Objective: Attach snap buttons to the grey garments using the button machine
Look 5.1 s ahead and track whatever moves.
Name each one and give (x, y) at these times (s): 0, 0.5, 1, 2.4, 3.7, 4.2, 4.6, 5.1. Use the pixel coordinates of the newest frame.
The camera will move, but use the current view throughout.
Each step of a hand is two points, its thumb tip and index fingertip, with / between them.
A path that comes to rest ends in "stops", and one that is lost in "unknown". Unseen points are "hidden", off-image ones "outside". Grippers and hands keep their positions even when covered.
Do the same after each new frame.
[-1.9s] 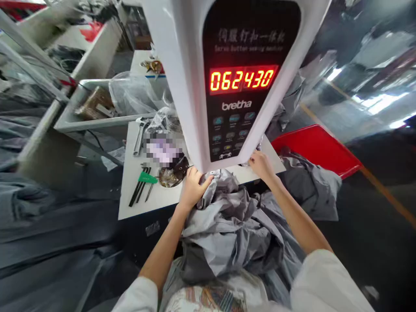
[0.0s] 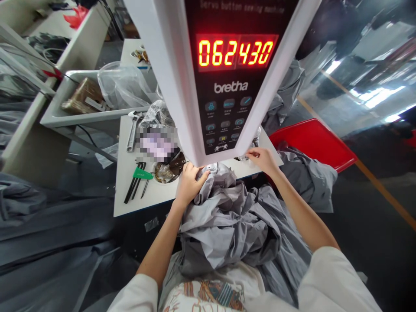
grey garment: (226, 224) (225, 224) (215, 225) (215, 227) (223, 224) (223, 223) (223, 222) (219, 223)
right hand: (247, 155)/(245, 155) (245, 154)/(243, 153) (211, 165)/(216, 175) (208, 168)/(209, 169) (236, 143)/(233, 147) unknown

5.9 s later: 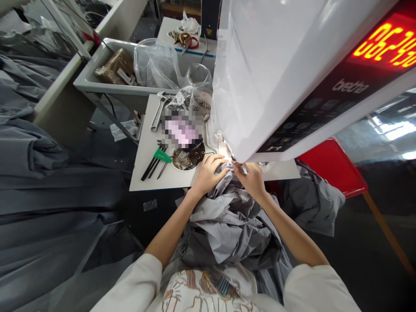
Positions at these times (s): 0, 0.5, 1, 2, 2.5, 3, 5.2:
grey garment: (230, 224) (227, 223) (226, 230) (224, 233) (222, 237) (232, 229) (242, 235)
left hand: (228, 169)/(228, 163) (228, 169)/(228, 162) (225, 166)/(228, 162) (229, 170)/(228, 163) (229, 171)/(228, 161) (222, 158)/(217, 166) (230, 202)/(223, 208)
right hand: (234, 166)/(232, 166) (231, 165)/(231, 163) (233, 160)/(236, 164) (235, 162)/(237, 165) (236, 162)/(236, 164) (251, 162)/(246, 166) unknown

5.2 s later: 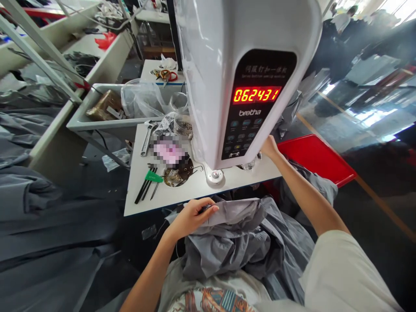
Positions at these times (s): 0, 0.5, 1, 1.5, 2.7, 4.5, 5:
grey garment: (233, 236) (228, 236) (219, 232) (222, 227) (224, 226) (228, 222) (223, 223)
left hand: (217, 207)/(213, 214) (214, 204)/(210, 211) (209, 196)/(206, 205) (210, 176)/(206, 186) (213, 173)/(215, 173) (217, 178)/(214, 175) (216, 177)/(215, 173)

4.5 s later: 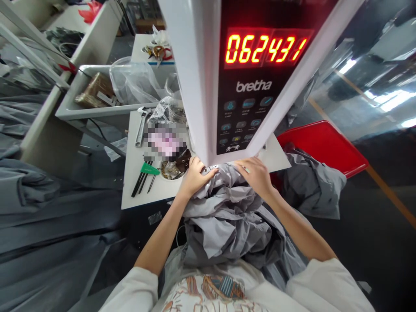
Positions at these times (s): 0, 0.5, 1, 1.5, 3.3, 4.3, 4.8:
grey garment: (228, 217) (222, 218) (220, 220) (221, 219) (224, 222) (222, 221) (221, 223)
right hand: (239, 163)/(235, 164) (219, 165)/(218, 169) (221, 173)/(214, 169) (216, 166)/(218, 171) (241, 144)/(242, 147) (220, 169)/(216, 168) (214, 167)/(214, 167)

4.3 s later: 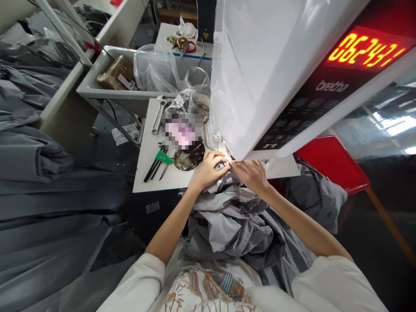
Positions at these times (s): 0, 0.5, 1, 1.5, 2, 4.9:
grey garment: (230, 218) (229, 220) (229, 220) (226, 227) (225, 228) (272, 298)
left hand: (228, 167)/(228, 162) (227, 167)/(229, 162) (229, 168)/(228, 163) (229, 169)/(227, 163) (229, 169)/(227, 163) (250, 262)/(243, 255)
right hand: (235, 167)/(230, 165) (229, 164)/(228, 165) (235, 160)/(236, 163) (234, 162)/(238, 165) (235, 162)/(238, 165) (311, 290)/(295, 283)

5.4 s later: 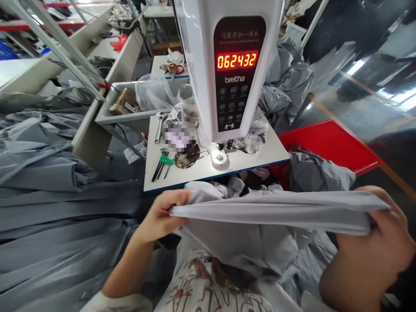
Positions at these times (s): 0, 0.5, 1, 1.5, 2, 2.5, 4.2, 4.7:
grey garment: (260, 234) (241, 217) (232, 204) (234, 207) (238, 205) (239, 208) (244, 207) (238, 208)
left hand: (196, 213)/(178, 218) (216, 206)/(215, 209) (211, 213)/(215, 189) (223, 184)/(213, 188) (227, 195)/(226, 172) (230, 191)/(230, 180) (222, 182)/(220, 190) (222, 188)/(221, 197)

